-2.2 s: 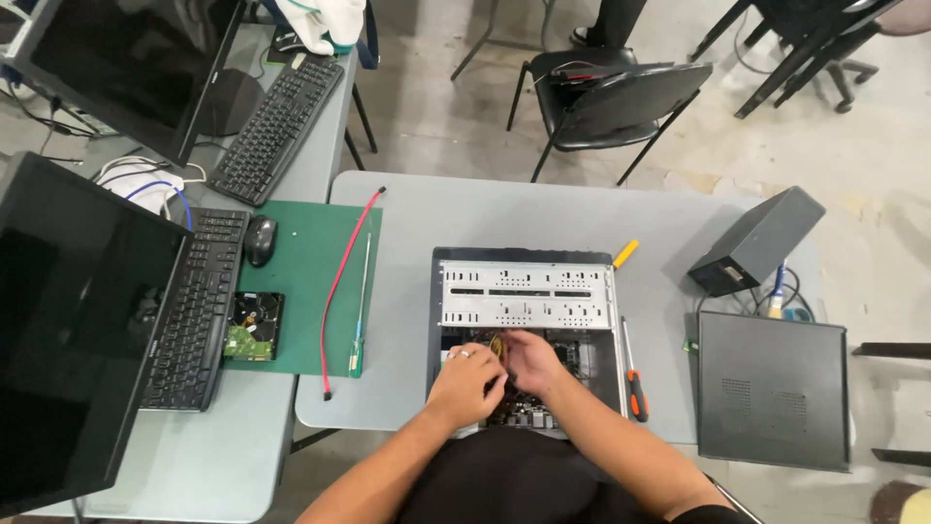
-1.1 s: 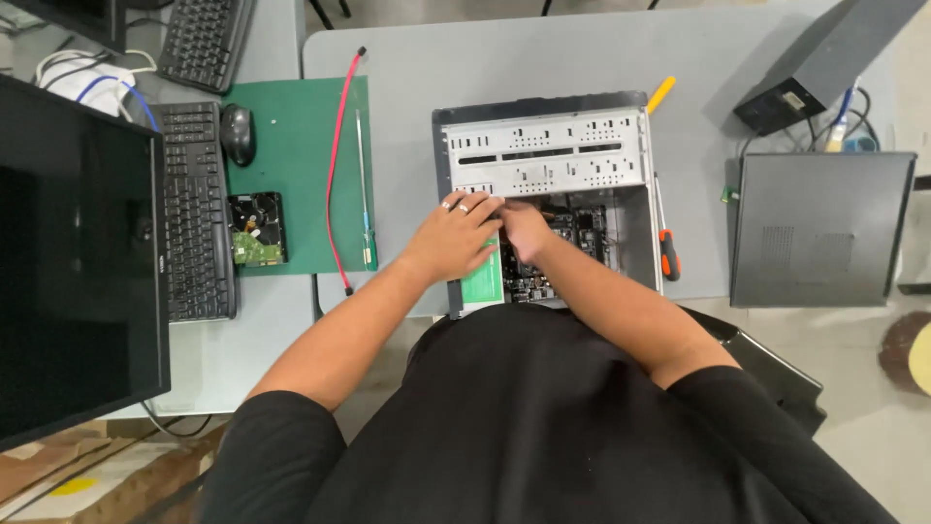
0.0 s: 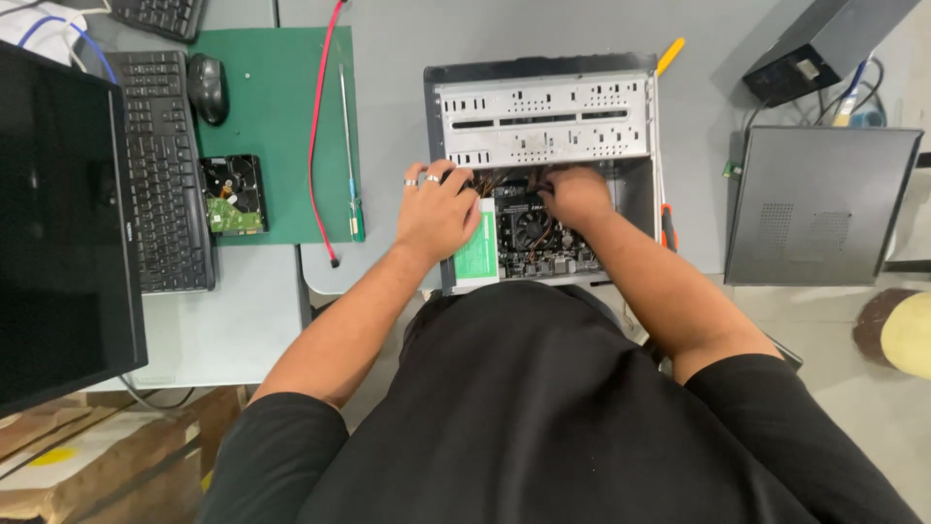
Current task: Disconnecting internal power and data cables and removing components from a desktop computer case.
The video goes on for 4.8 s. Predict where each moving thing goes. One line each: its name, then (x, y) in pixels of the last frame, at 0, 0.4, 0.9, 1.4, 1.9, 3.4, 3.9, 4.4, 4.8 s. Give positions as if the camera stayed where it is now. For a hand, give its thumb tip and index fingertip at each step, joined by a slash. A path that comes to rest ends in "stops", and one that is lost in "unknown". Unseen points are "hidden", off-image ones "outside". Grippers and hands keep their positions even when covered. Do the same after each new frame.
right hand: (542, 199)/(552, 189) (547, 190)/(554, 181) (547, 185)/(556, 176) (547, 171)/(547, 170) (554, 174)/(556, 182) (516, 240)/(504, 222) (511, 233)/(509, 213) (532, 247)/(509, 220) (536, 245)/(517, 220)

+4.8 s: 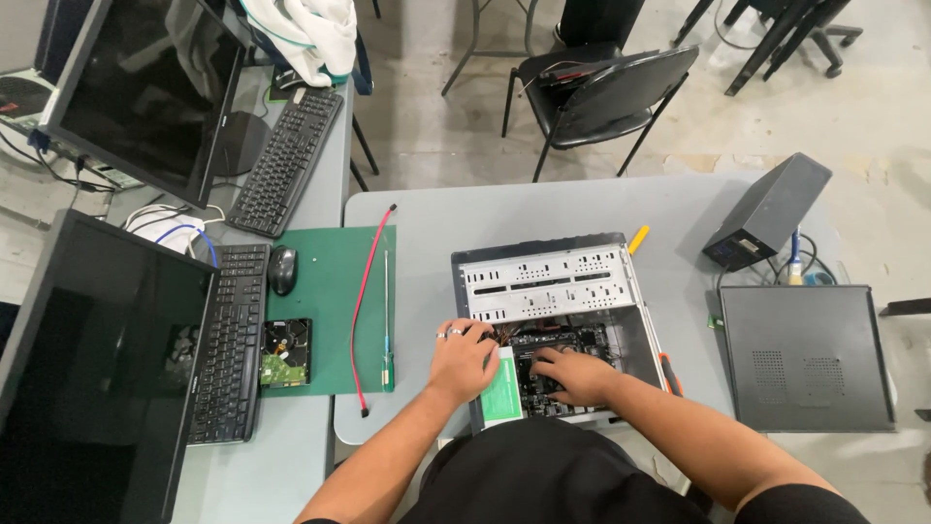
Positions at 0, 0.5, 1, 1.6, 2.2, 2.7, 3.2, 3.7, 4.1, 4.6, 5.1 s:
CPU cooler fan with heatsink: (551, 374) (566, 368) (580, 346) (586, 347) (599, 343) (604, 341) (608, 348) (615, 342) (616, 348) (614, 350) (608, 349)
left hand: (494, 348)/(490, 352) (495, 347)/(492, 352) (497, 348)/(494, 348) (517, 359)/(511, 358) (595, 404)/(576, 389) (596, 384)/(575, 379) (577, 390)/(570, 387) (569, 391)/(566, 394) (566, 387)/(564, 397) (568, 393)/(566, 401) (574, 389)/(572, 397)
right hand: (551, 393)/(532, 370) (562, 386)/(551, 368) (570, 347)/(573, 325) (578, 339)/(582, 326) (588, 346)/(591, 326) (599, 340)/(600, 325) (599, 343)/(601, 327) (606, 339)/(613, 322) (603, 344)/(611, 328) stops

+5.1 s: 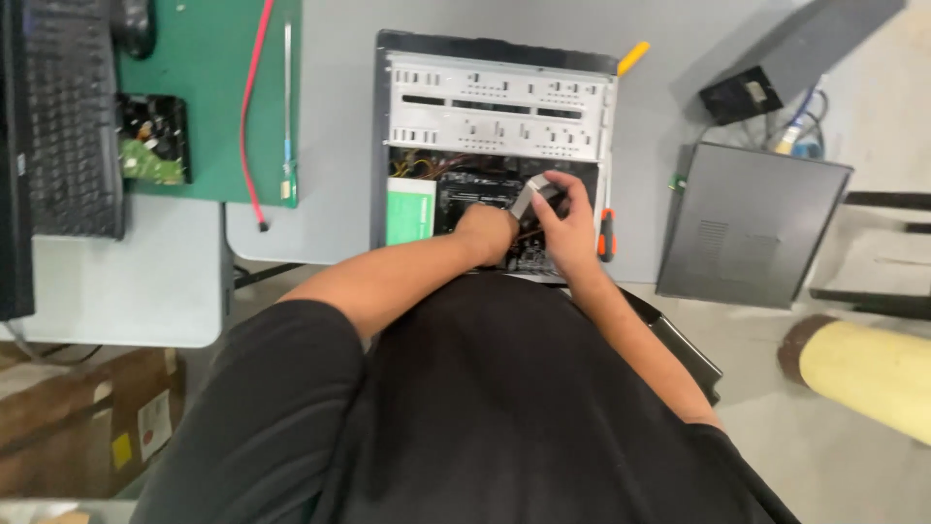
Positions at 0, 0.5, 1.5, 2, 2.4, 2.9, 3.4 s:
CPU cooler fan with heatsink: (538, 198) (557, 186) (260, 182) (150, 28) outside outside outside
left hand: (500, 234)/(496, 242) (494, 309)/(525, 326) (303, 239)/(292, 146) (219, 58)/(199, 55) outside (241, 7)/(190, 5) (251, 113)/(246, 104)
right hand: (536, 199)/(548, 176) (603, 169)/(571, 157) (305, 183)/(327, 155) (406, 185)/(403, 173) (466, 256)/(460, 253) (466, 260)/(462, 263) (556, 221)/(552, 226)

